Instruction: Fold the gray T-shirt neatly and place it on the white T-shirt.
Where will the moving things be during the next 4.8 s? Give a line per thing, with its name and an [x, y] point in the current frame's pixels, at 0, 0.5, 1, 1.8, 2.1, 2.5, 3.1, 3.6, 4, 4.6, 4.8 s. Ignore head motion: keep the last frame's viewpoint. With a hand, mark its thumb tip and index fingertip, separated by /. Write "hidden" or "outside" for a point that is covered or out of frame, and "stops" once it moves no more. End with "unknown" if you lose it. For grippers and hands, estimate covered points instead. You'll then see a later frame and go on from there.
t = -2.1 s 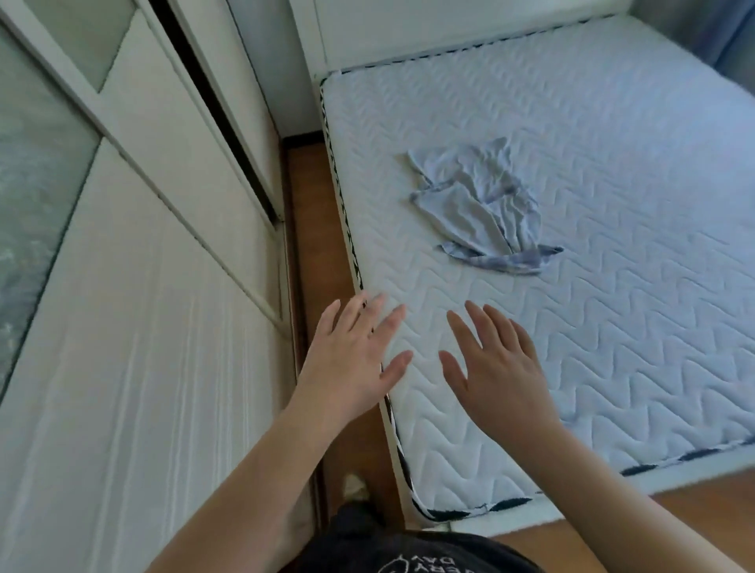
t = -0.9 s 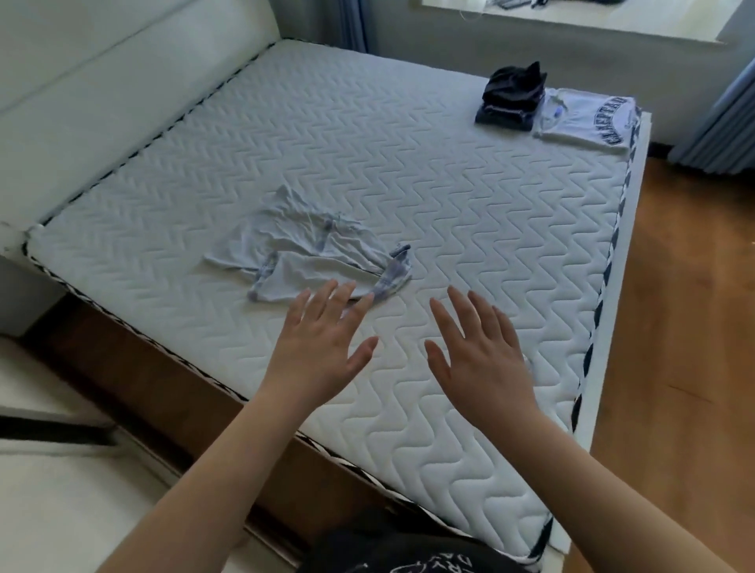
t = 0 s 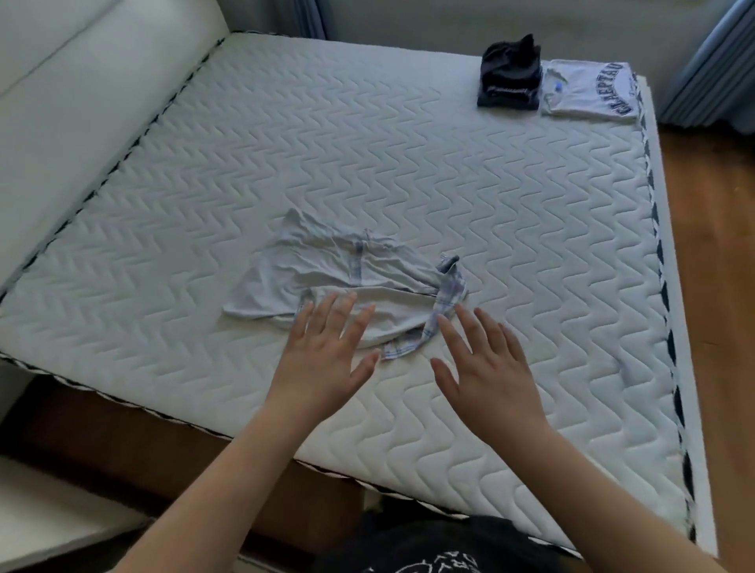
gray T-shirt with plaid collar and cuffs: [348, 281] [348, 281] [348, 281] [348, 281] [348, 281] [344, 281] [362, 292] [365, 297] [365, 296] [362, 298] [359, 296]
left hand: [375, 349]/[367, 302] [322, 325]/[311, 296] [210, 281]/[218, 263] [241, 272]/[248, 250] [250, 299]/[257, 281] [253, 298]/[257, 289] [281, 329]/[300, 319] [299, 297]/[305, 292] [286, 319]/[292, 316] [277, 285]/[285, 283] [280, 291]/[280, 288]
right hand: [437, 357]/[444, 320] [375, 325]/[382, 289] [262, 275]/[276, 251] [255, 285]/[267, 265] [268, 317]/[275, 297] [281, 315]/[276, 296] [338, 344]/[336, 335] [319, 359]/[323, 343] [315, 371]/[318, 358] [331, 369]/[337, 369] [346, 368]/[352, 363]

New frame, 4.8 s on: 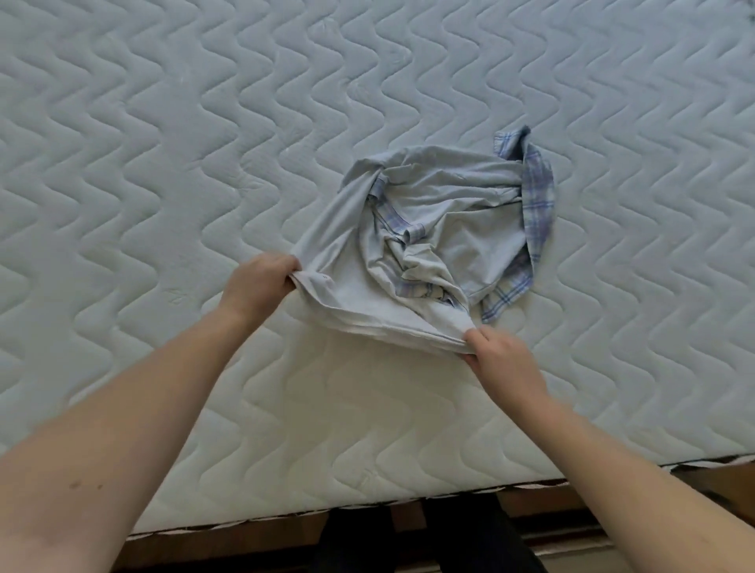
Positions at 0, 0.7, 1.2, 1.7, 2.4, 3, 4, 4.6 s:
gray T-shirt with plaid collar and cuffs: [422, 242] [473, 236] [480, 120] [438, 171] [415, 224] [421, 222] [411, 205] outside
left hand: [294, 279]/[290, 274] [230, 74]/[205, 98] unknown
right hand: [465, 362]/[475, 354] outside/[736, 99] outside outside outside/[716, 87] outside/[717, 80] [675, 4]/outside unknown

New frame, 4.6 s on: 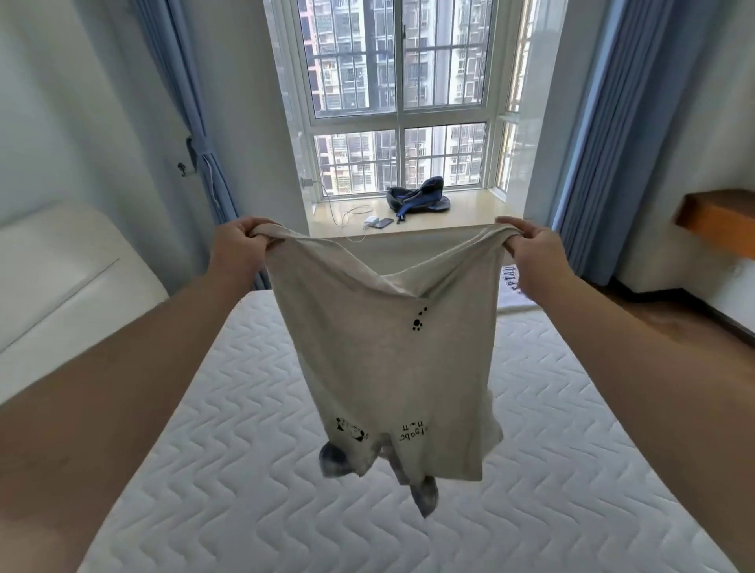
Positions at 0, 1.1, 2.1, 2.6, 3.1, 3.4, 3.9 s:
gray T-shirt with plaid collar and cuffs: [395, 348] [401, 521] [399, 539] [400, 538] [402, 535] [406, 557] outside
left hand: [269, 234]/[282, 228] outside outside outside outside outside outside
right hand: [505, 239]/[497, 224] outside outside outside outside outside outside

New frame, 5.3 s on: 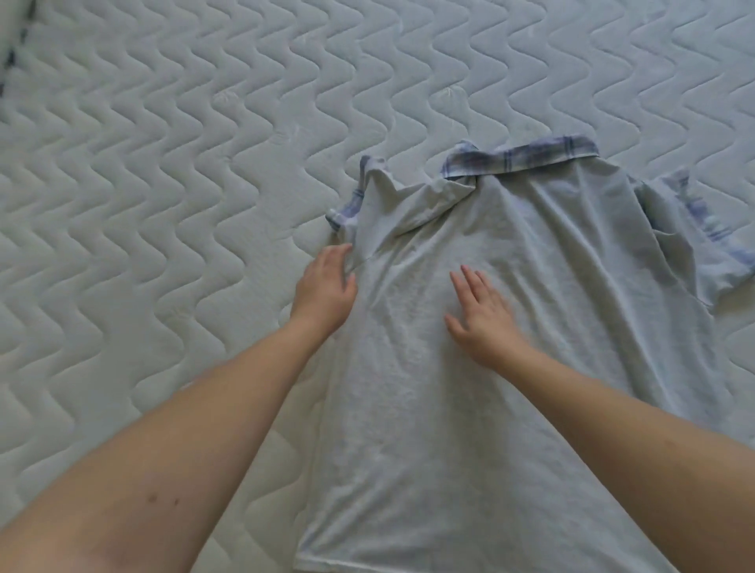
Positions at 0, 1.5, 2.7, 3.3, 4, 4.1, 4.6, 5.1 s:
gray T-shirt with plaid collar and cuffs: [513, 360] [482, 303] [478, 310] [507, 335] [511, 321] [515, 317] [518, 315] [511, 314]
left hand: [353, 274]/[344, 245] [316, 190]/[307, 200] [328, 244]/[319, 214] [465, 283]/[454, 244] [630, 303]/[617, 220] [631, 303]/[617, 220] [642, 298]/[613, 217] [637, 298]/[614, 221]
right hand: [447, 309]/[457, 265] [419, 236]/[429, 206] [418, 237]/[428, 207] [512, 231]/[513, 200] [672, 239]/[712, 217] [669, 236]/[708, 216] [744, 262]/outside outside

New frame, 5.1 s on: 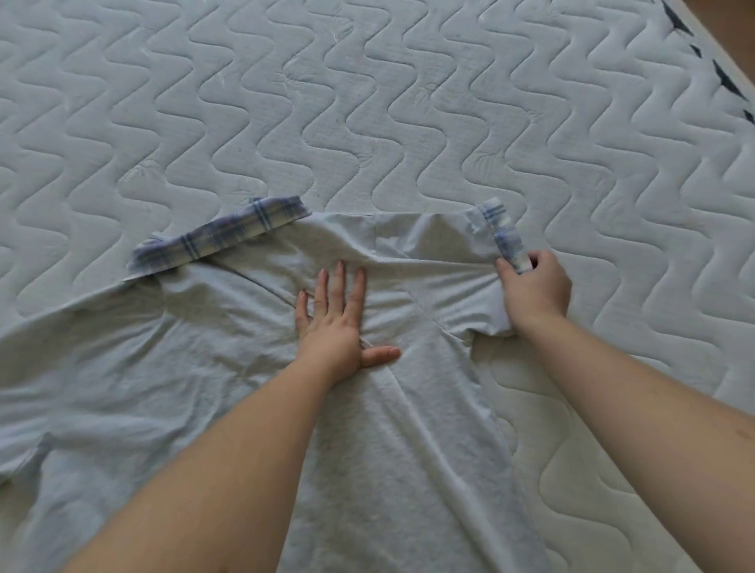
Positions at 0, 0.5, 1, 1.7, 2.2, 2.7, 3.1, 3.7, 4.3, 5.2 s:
gray T-shirt with plaid collar and cuffs: [277, 419] [278, 409] [276, 413] [302, 448] [285, 463] [278, 486] [268, 494] [276, 483] [279, 508] [264, 534]
left hand: [401, 349]/[356, 266] [402, 348]/[357, 267] [402, 349]/[359, 267] [316, 438]/[296, 377] outside outside outside outside outside outside
right hand: [503, 258]/[516, 262] [404, 232]/[411, 201] [406, 243]/[395, 198] [396, 340]/[401, 295] outside/[346, 540] outside outside outside outside [145, 507]/[166, 436]

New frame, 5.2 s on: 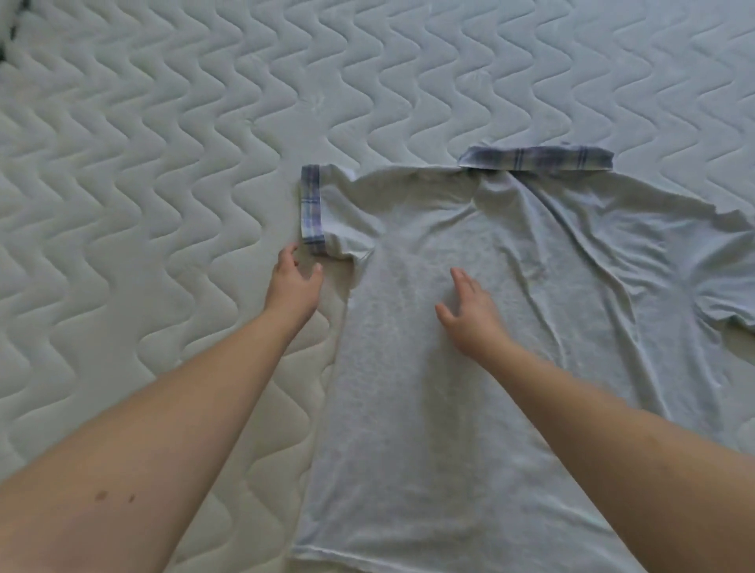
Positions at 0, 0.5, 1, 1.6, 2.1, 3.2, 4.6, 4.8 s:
gray T-shirt with plaid collar and cuffs: [519, 354] [496, 321] [490, 308] [490, 311] [550, 319] [557, 316] [556, 354] [555, 353]
left hand: [319, 262]/[294, 245] [328, 190]/[295, 155] [288, 166]/[287, 173] [332, 181]/[322, 177] [524, 204]/[523, 176] [427, 168]/[422, 162] [391, 331]/[387, 337] [386, 410]/[372, 404]
right hand: [438, 302]/[457, 266] [412, 209]/[423, 175] [415, 172]/[415, 149] [430, 214]/[433, 189] [534, 172]/[491, 180] [472, 246]/[475, 240] [450, 320]/[448, 310] [418, 333]/[426, 321]

